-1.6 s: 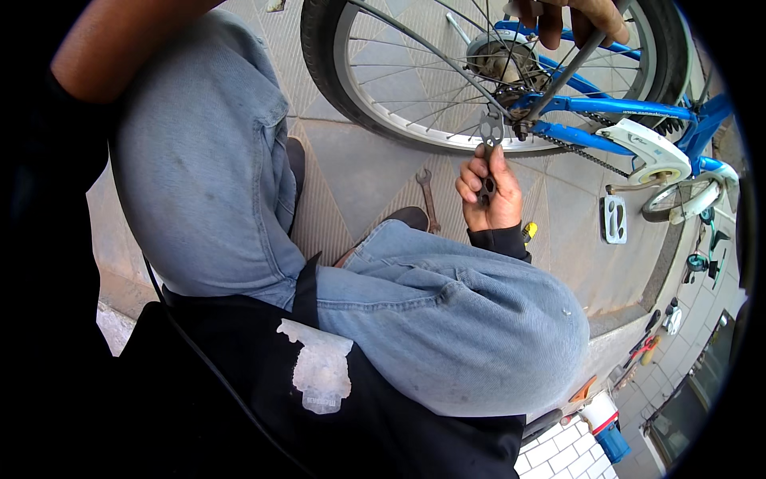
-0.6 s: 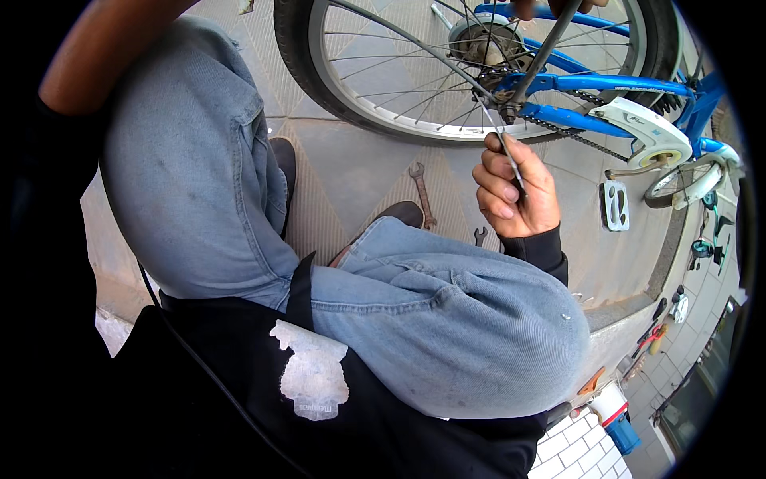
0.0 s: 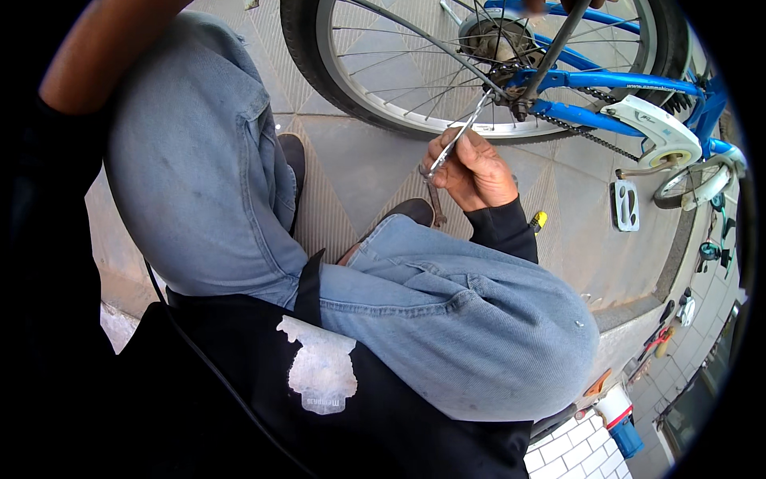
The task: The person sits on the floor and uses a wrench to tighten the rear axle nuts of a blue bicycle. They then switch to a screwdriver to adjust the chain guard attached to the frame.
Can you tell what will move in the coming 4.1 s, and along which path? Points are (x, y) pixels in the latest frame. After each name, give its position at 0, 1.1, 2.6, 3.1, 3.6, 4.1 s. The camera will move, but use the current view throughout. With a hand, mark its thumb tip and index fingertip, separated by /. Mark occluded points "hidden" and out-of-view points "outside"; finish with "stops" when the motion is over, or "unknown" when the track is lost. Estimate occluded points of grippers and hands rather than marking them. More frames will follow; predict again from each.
flat metal multi-hole wrench: (458, 135) (487, 163) (479, 136) (502, 141) (498, 141) (495, 144)
left hand: (636, 9)/(591, 1) (507, 144)/(479, 123) (596, 19)/(554, 27) (585, 14)/(543, 22) (586, 1)/(541, 9) outside
right hand: (465, 133)/(446, 147) (507, 173)/(509, 157) (477, 156)/(468, 151) (491, 155)/(491, 139) (518, 150)/(482, 146) (511, 150)/(481, 144)

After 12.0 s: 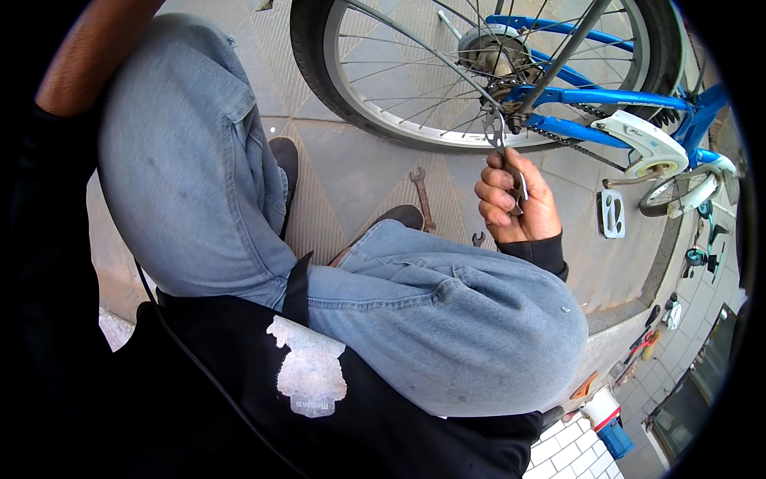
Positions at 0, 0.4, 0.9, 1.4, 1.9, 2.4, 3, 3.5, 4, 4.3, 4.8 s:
flat metal multi-hole wrench: (504, 159) (489, 154) (490, 155) (478, 159) (477, 154) (487, 153) (492, 157) (494, 155) (493, 151) (493, 152) (498, 156)
right hand: (515, 152)/(503, 166) (498, 150)/(484, 166) (492, 154)/(488, 177) (493, 160)/(472, 175) (494, 164)/(469, 167) (508, 164)/(482, 164) (514, 187)/(472, 179) (513, 185)/(473, 181) (507, 182)/(485, 161) (497, 186)/(485, 163) (483, 192)/(498, 169)

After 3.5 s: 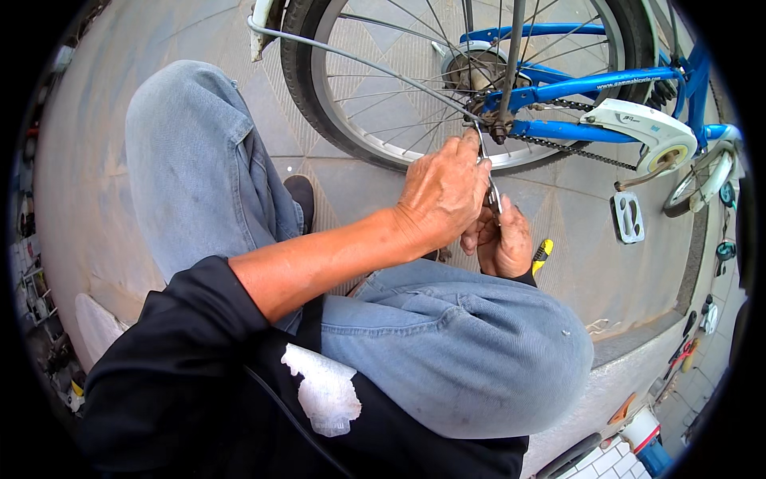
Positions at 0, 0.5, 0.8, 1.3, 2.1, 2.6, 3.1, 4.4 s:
flat metal multi-hole wrench: (488, 171) (487, 168) (487, 168) (493, 172) (503, 164) (481, 169) (460, 163) (471, 167)
left hand: (484, 167)/(471, 139) (482, 169)/(467, 139) (484, 170)/(470, 138) (488, 171)/(476, 147) (480, 179)/(473, 148) (427, 68)/(432, 36) (399, 103)/(395, 79) (405, 104)/(381, 91)
right hand: (511, 198)/(473, 201) (503, 196)/(484, 180) (492, 201)/(485, 183) (484, 211)/(498, 186) (513, 190)/(519, 180) (490, 213)/(488, 208) (460, 190)/(454, 170) (476, 164)/(458, 172)

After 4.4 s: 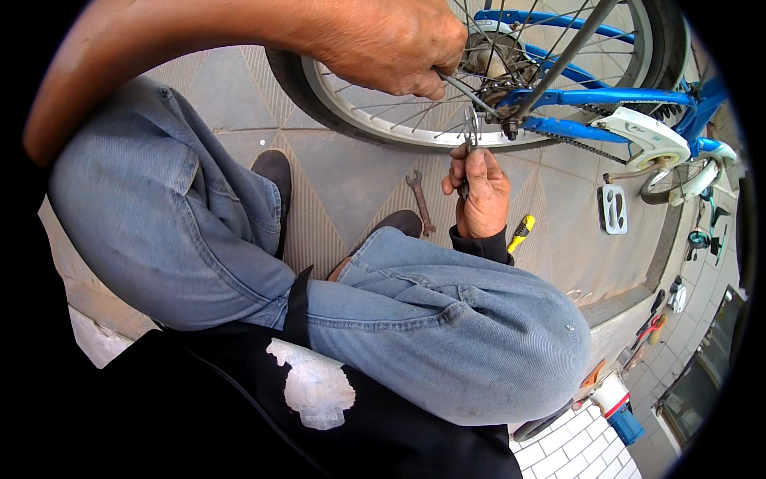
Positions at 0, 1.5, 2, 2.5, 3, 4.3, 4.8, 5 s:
flat metal multi-hole wrench: (469, 152) (474, 146) (475, 143) (473, 158) (463, 156) (487, 155) stops
left hand: (417, 89)/(387, 69) (444, 93)/(412, 80) (444, 91)/(407, 75) (445, 92)/(409, 77) (443, 96)/(413, 81) (443, 92)/(415, 80) (445, 93)/(409, 79) (438, 91)/(407, 75)
right hand: (477, 151)/(455, 155) (488, 153)/(458, 139) (491, 151)/(461, 136) (493, 161)/(458, 152) (478, 151)/(448, 157) (496, 147)/(478, 157) stops

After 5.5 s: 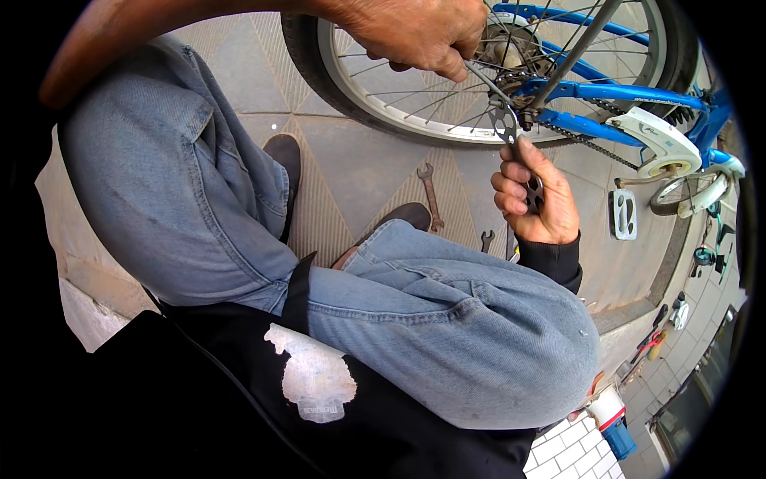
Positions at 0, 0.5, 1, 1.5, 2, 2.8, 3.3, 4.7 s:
flat metal multi-hole wrench: (518, 154) (506, 141) (512, 152) (524, 154) (496, 145) (511, 145) (513, 146) (491, 136)
right hand: (528, 141)/(512, 154) (508, 144)/(494, 143) (522, 145)/(502, 148) (540, 151)/(517, 153) (492, 152)/(483, 142) (513, 153)/(507, 146) (514, 151)/(513, 144) (482, 145)/(485, 133)

